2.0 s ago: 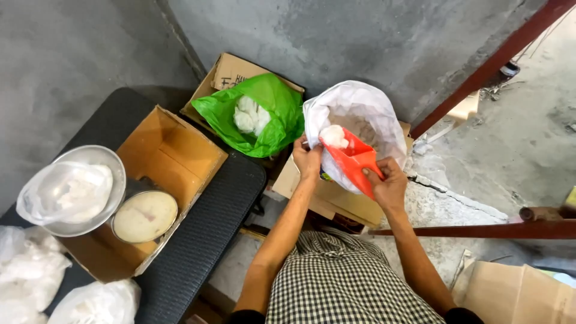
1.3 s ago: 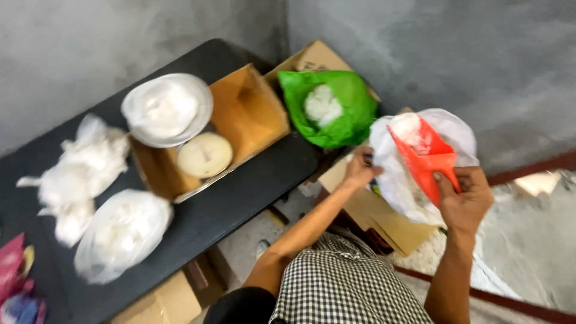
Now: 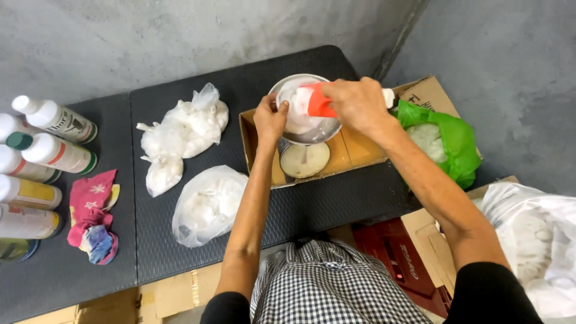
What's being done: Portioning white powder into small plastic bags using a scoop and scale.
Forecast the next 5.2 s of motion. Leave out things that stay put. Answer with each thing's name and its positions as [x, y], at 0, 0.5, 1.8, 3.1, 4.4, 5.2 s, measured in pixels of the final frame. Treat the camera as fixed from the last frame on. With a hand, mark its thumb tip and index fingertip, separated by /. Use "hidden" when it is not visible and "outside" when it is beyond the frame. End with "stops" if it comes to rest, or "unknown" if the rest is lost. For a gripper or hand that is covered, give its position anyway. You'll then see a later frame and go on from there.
red plastic scoop: [320, 100] [313, 100] outside outside outside outside
clear plastic bag of white powder: [297, 108] [294, 108] [298, 96] stops
left hand: [285, 100]/[276, 95] [276, 97]/[277, 93] [432, 168]/[434, 158] [509, 253]/[498, 235] [504, 247]/[491, 233] [511, 255]/[538, 233]
right hand: [331, 100]/[330, 93] [324, 101]/[320, 100] outside outside outside outside

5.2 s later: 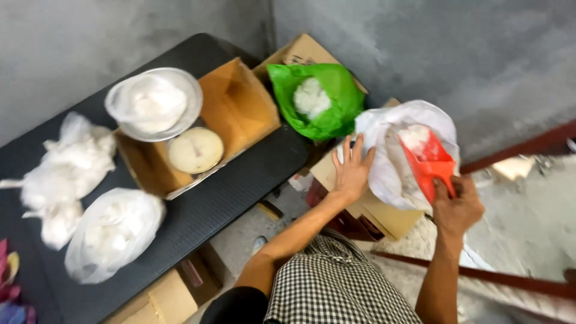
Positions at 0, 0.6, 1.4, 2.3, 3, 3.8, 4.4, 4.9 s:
red plastic scoop: [428, 162] [280, 119] [178, 103] [193, 96] [401, 166] [390, 173] stops
clear plastic bag of white powder: [149, 103] [149, 103] [149, 111] [147, 114] [136, 111] stops
left hand: [362, 176]/[370, 149] [154, 141]/[141, 127] [106, 115]/[108, 113] [107, 117]/[89, 108] [323, 138]/[321, 124] [386, 137]/[394, 140] [337, 146]/[340, 134] [128, 165]/[110, 158]
right hand: [438, 178]/[451, 182] [269, 132]/[277, 126] [136, 108]/[133, 107] [158, 108]/[162, 100] [399, 177]/[410, 179] [413, 144]/[417, 124] [381, 117]/[384, 107] [191, 130]/[186, 118]

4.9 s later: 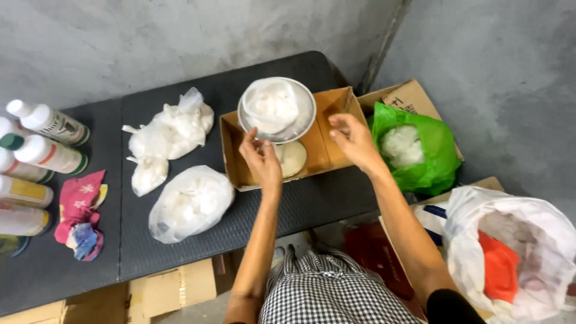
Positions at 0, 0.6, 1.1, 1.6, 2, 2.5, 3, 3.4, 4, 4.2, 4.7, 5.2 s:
clear plastic bag of white powder: [272, 105] [262, 101] [259, 96] [254, 89] [250, 79] [250, 77] [257, 81] [264, 82] [255, 97] [255, 94] [265, 96] [269, 109]
left hand: [268, 141]/[256, 129] [245, 102]/[240, 99] [226, 74]/[229, 73] [217, 56]/[216, 53] [199, 34]/[191, 23] [246, 115]/[215, 70] [269, 82]/[258, 71] [256, 54]/[262, 53] [254, 103]/[246, 74] [267, 121]/[251, 83] [277, 106]/[272, 93] [276, 113]/[274, 102]
right hand: [334, 130]/[334, 118] [270, 89]/[278, 82] [276, 69]/[277, 70] [276, 47]/[278, 44] [274, 14]/[277, 10] outside [274, 101]/[274, 59] [261, 118]/[265, 82] [258, 101]/[256, 88] [253, 93]/[250, 82] [259, 82]/[251, 78] [303, 52]/[306, 52]

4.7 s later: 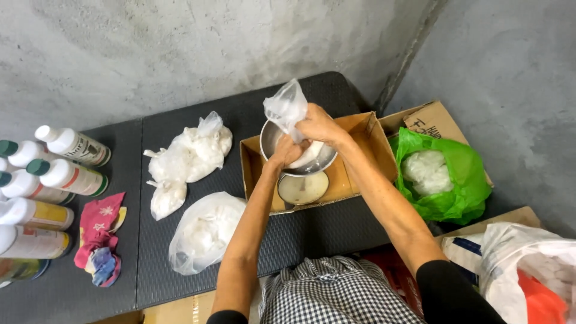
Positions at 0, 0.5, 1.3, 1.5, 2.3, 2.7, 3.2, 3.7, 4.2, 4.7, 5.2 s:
clear plastic bag of white powder: [299, 133] [303, 145] [327, 128] [318, 150] [298, 125] [296, 125] [294, 137] [291, 135] [292, 147] [287, 151] [227, 184]
left hand: [311, 143]/[305, 129] [311, 152]/[308, 139] [315, 114]/[313, 110] [315, 129]/[306, 127] [288, 125]/[292, 128] [292, 132]/[292, 130] [291, 139]/[295, 138] [293, 140]/[293, 136] [288, 146]/[280, 140] [283, 144]/[277, 143] [200, 197]/[213, 180]
right hand: [298, 124]/[289, 119] [344, 92]/[346, 92] [296, 151]/[292, 147] [313, 119]/[315, 116] [297, 142]/[297, 134] [298, 133]/[300, 129] [301, 132]/[301, 129] [299, 136]/[302, 134] [287, 139]/[288, 133] [286, 145]/[286, 140] [219, 170]/[219, 164]

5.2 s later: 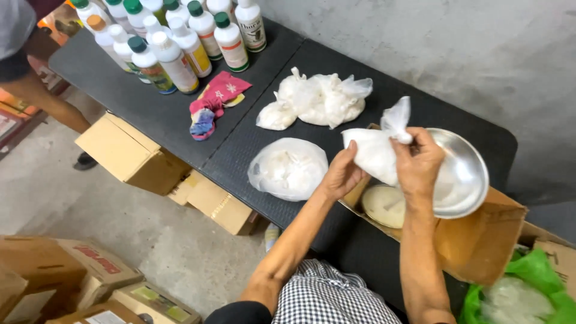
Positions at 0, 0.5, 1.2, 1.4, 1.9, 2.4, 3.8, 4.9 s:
clear plastic bag of white powder: [376, 151] [286, 124] [281, 119] [279, 115] [290, 117] stops
small knotted bag of white powder: [276, 115] [276, 115] [270, 112] [262, 111] stops
left hand: [353, 143]/[368, 138] [272, 118]/[274, 115] [263, 104]/[258, 100] [259, 103]/[255, 101] [253, 129]/[251, 123] [273, 182]/[272, 167] [281, 170]/[281, 164] [290, 160]/[292, 154]
right hand: [392, 137]/[397, 133] [296, 114]/[298, 111] [289, 115]/[290, 110] [289, 110]/[289, 106] [310, 129]/[308, 126] [305, 188]/[309, 174] [322, 168]/[321, 169] [302, 165]/[307, 153]

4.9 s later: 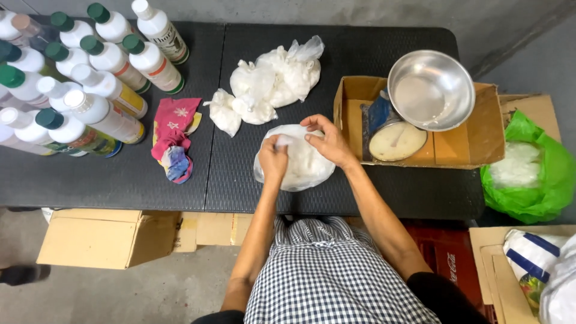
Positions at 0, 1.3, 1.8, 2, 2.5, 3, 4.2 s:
large translucent bag of white packets: [298, 158] [301, 156] [303, 154] [298, 154] [302, 153] [298, 150] [297, 146]
left hand: [287, 144]/[285, 137] [296, 157]/[294, 149] [300, 153]/[292, 133] [312, 158]/[302, 140] [286, 163]/[286, 160] [283, 151]/[280, 134] [285, 143]/[274, 134]
right hand: [306, 140]/[304, 126] [314, 152]/[318, 147] [313, 133]/[316, 136] [314, 129]/[314, 131] [333, 120]/[334, 120] [291, 176]/[289, 159] [305, 138]/[305, 111]

